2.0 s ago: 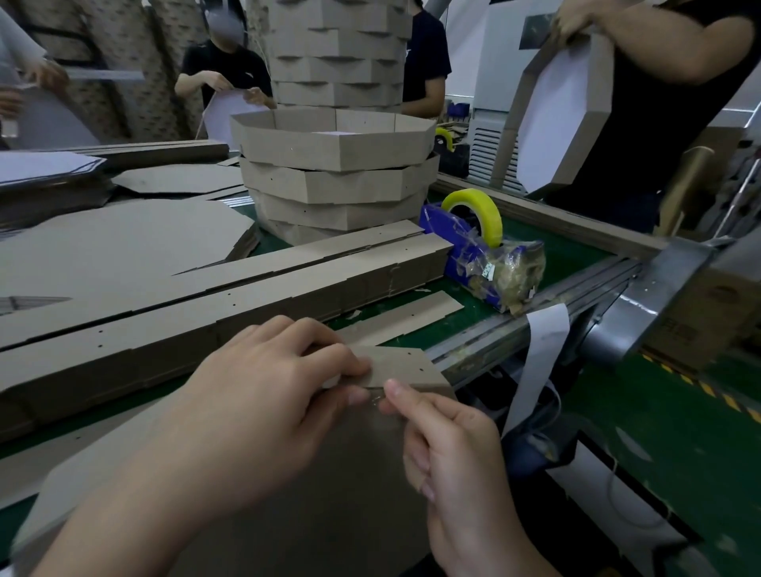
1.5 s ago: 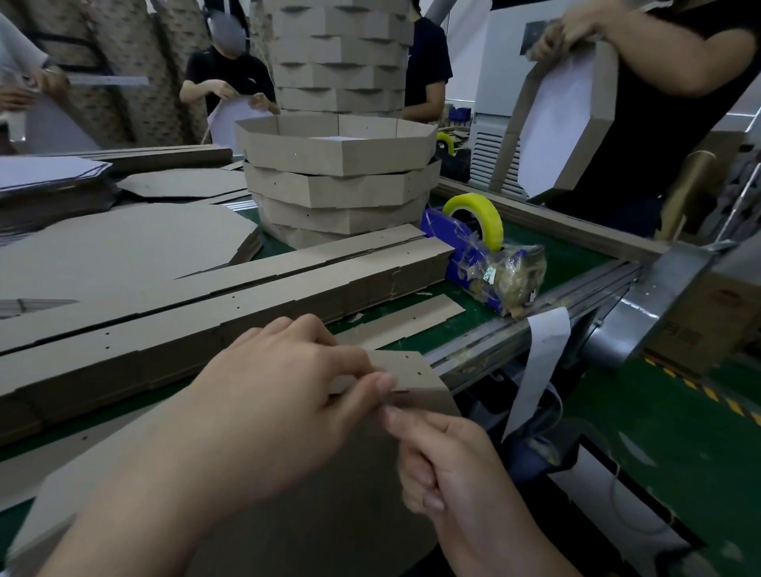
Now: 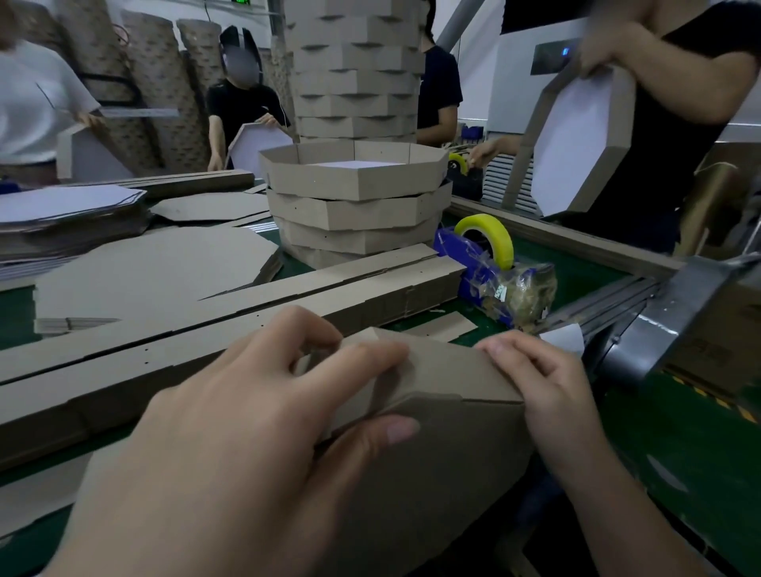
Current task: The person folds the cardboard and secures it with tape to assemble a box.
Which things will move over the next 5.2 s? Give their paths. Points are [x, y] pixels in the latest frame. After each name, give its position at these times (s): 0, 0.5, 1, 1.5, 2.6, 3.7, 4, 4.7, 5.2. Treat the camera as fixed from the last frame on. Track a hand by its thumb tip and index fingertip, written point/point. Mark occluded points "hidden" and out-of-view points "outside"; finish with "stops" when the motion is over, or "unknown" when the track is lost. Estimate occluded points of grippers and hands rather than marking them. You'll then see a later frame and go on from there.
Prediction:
octagonal cardboard box: [392, 488] [398, 486] [393, 469] [404, 452] [404, 464] [359, 497] [369, 510] [384, 497] [415, 493]
piece of clear tape: hidden hidden hidden hidden [566, 296] [383, 416] [384, 420] hidden hidden
left hand: [423, 422]/[421, 356] [367, 454]/[396, 393] [376, 395]/[382, 388] [367, 413]/[383, 392] [381, 394]/[383, 386] [368, 432]/[372, 413] [378, 427]/[392, 420] [366, 506]/[358, 416] [453, 429]/[446, 356]
right hand: [489, 343]/[466, 358] [428, 343]/[425, 375] [381, 346]/[371, 365] [525, 254]/[527, 274] [569, 292]/[568, 303] [386, 434]/[380, 461] [383, 465]/[364, 468] [476, 379]/[458, 361] [493, 373]/[463, 356]

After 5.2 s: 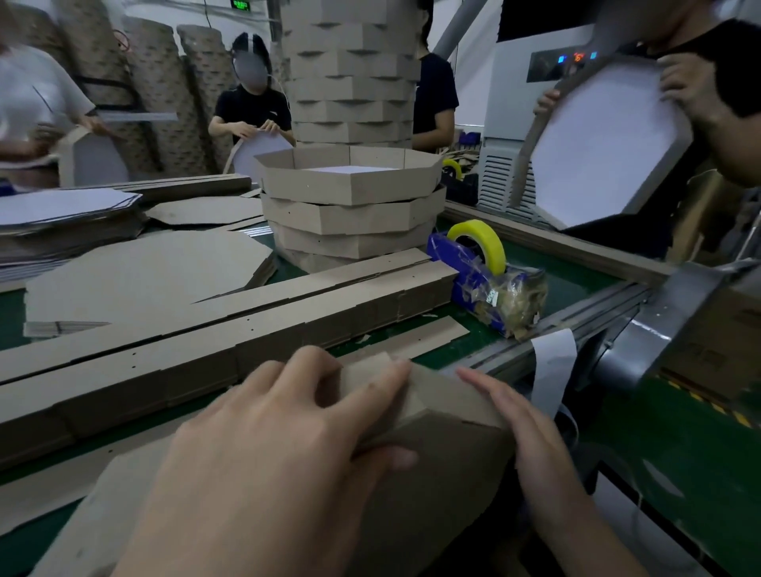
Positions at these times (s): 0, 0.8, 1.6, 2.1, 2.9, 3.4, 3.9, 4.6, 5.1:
octagonal cardboard box: [398, 500] [389, 484] [384, 479] [387, 479] [366, 507] [337, 546] [346, 541] [327, 561] [258, 562]
piece of clear tape: hidden hidden [533, 278] [538, 288] [519, 308] [373, 434] [379, 444] [366, 443] hidden
left hand: [432, 436]/[430, 361] [372, 442]/[389, 422] [365, 434]/[380, 411] [364, 436]/[379, 412] [373, 436]/[370, 433] [368, 452]/[342, 446] [368, 452]/[363, 427] [369, 436]/[329, 456] [281, 450]/[261, 427]
right hand: [480, 379]/[450, 361] [520, 265]/[508, 261] [550, 264]/[563, 268] [550, 286]/[560, 292] [520, 302]/[520, 316] [383, 444]/[372, 454] [385, 456]/[382, 475] [401, 471]/[336, 499] [355, 393]/[327, 420]

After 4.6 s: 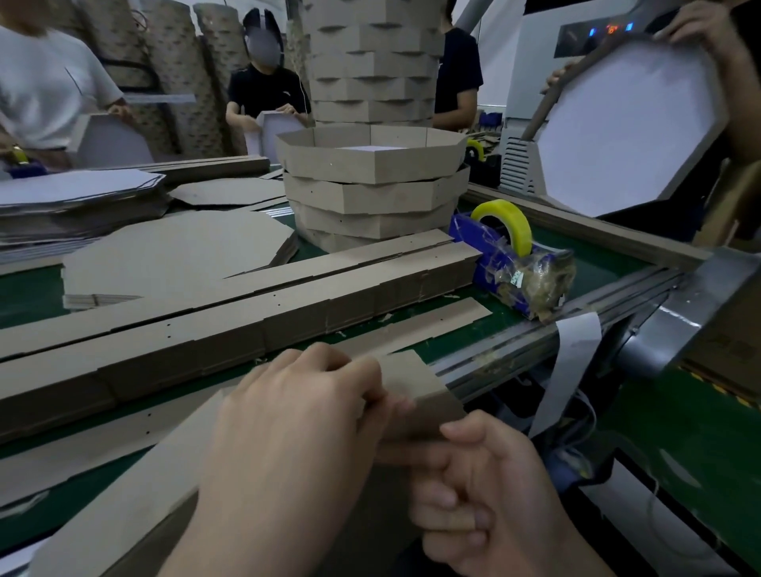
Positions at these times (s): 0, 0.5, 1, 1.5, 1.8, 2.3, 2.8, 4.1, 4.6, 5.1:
octagonal cardboard box: [363, 518] [296, 515] outside outside outside outside outside [296, 576] [301, 549] [293, 539]
long creased cardboard strip: [232, 287] [232, 287] [232, 287] [256, 281] [235, 258] [87, 166] hidden [428, 383] [413, 387] [397, 379]
left hand: [401, 404]/[363, 421] [316, 414]/[296, 393] [158, 460]/[148, 402] [100, 487]/[77, 426] [99, 482]/[65, 432] outside unknown
right hand: [430, 440]/[367, 463] [389, 362]/[360, 387] [194, 284]/[197, 285] [161, 313]/[169, 288] [123, 285]/[129, 245] outside/[0, 133] unknown

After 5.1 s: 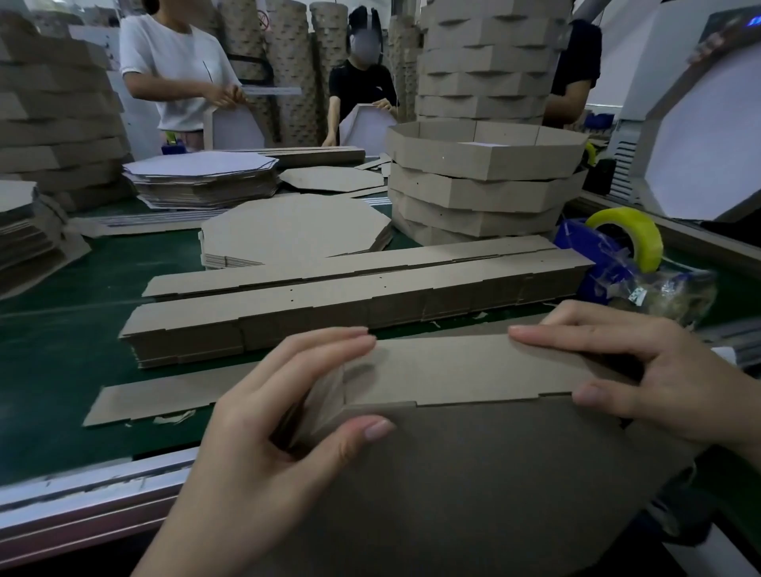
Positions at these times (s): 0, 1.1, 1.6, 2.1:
octagonal cardboard box: [434, 494] [473, 477] [479, 473] [510, 460]
long creased cardboard strip: [547, 369] [564, 373] [560, 371] [584, 367]
left hand: [386, 423]/[382, 347] [454, 400]/[478, 355] [455, 394]/[474, 361] [519, 372]/[517, 354]
right hand: [574, 380]/[508, 316] [535, 386]/[473, 324] [530, 390]/[486, 321] [545, 384]/[502, 322]

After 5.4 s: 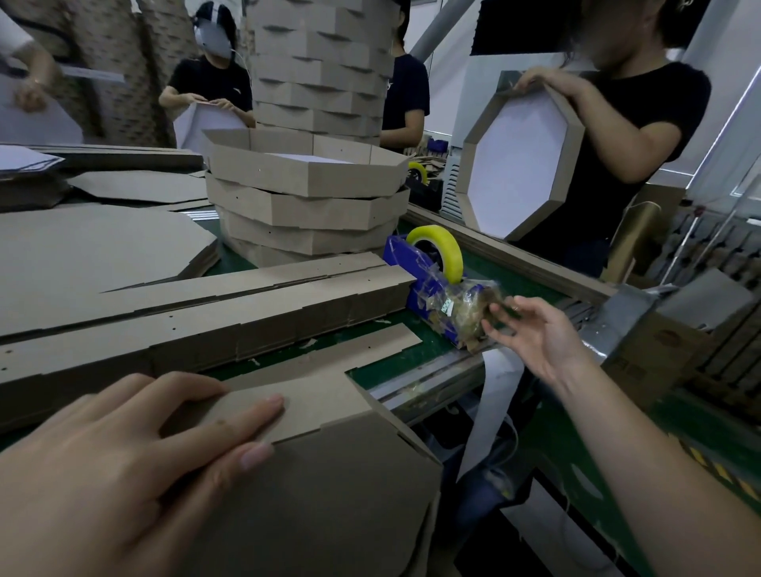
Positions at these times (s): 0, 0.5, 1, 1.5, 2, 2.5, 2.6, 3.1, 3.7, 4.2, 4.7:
octagonal cardboard box: hidden hidden [294, 525] [262, 559] outside outside outside outside outside outside outside
long creased cardboard strip: hidden hidden [355, 404] [339, 405] [332, 416] [325, 427] [325, 429] [336, 428] [337, 416] [274, 449] [316, 461]
piece of clear tape: hidden [499, 322] [495, 329] [326, 375] [267, 467] [259, 479] [256, 474] [269, 467] hidden hidden hidden
right hand: [510, 300]/[518, 306] [502, 317]/[501, 323] [501, 323]/[508, 326] [330, 389]/[348, 388] [225, 504]/[260, 509] [261, 484]/[265, 532] [264, 487]/[270, 535] [271, 528]/[291, 568] [360, 429]/[348, 429] [313, 474]/[314, 390] [372, 488]/[365, 403]

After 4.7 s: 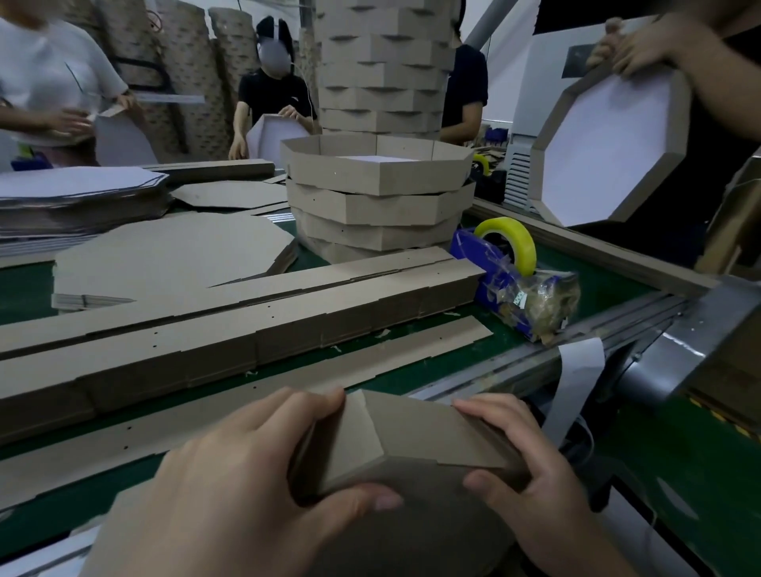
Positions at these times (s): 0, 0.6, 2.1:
octagonal cardboard box: [398, 529] [426, 506] [363, 533]
long creased cardboard strip: [416, 431] [436, 418] [441, 411]
left hand: [428, 499]/[370, 383] [440, 467]/[387, 393] [413, 441]/[365, 374]
right hand: [465, 460]/[450, 386] [482, 437]/[458, 385] [591, 319]/[590, 325]

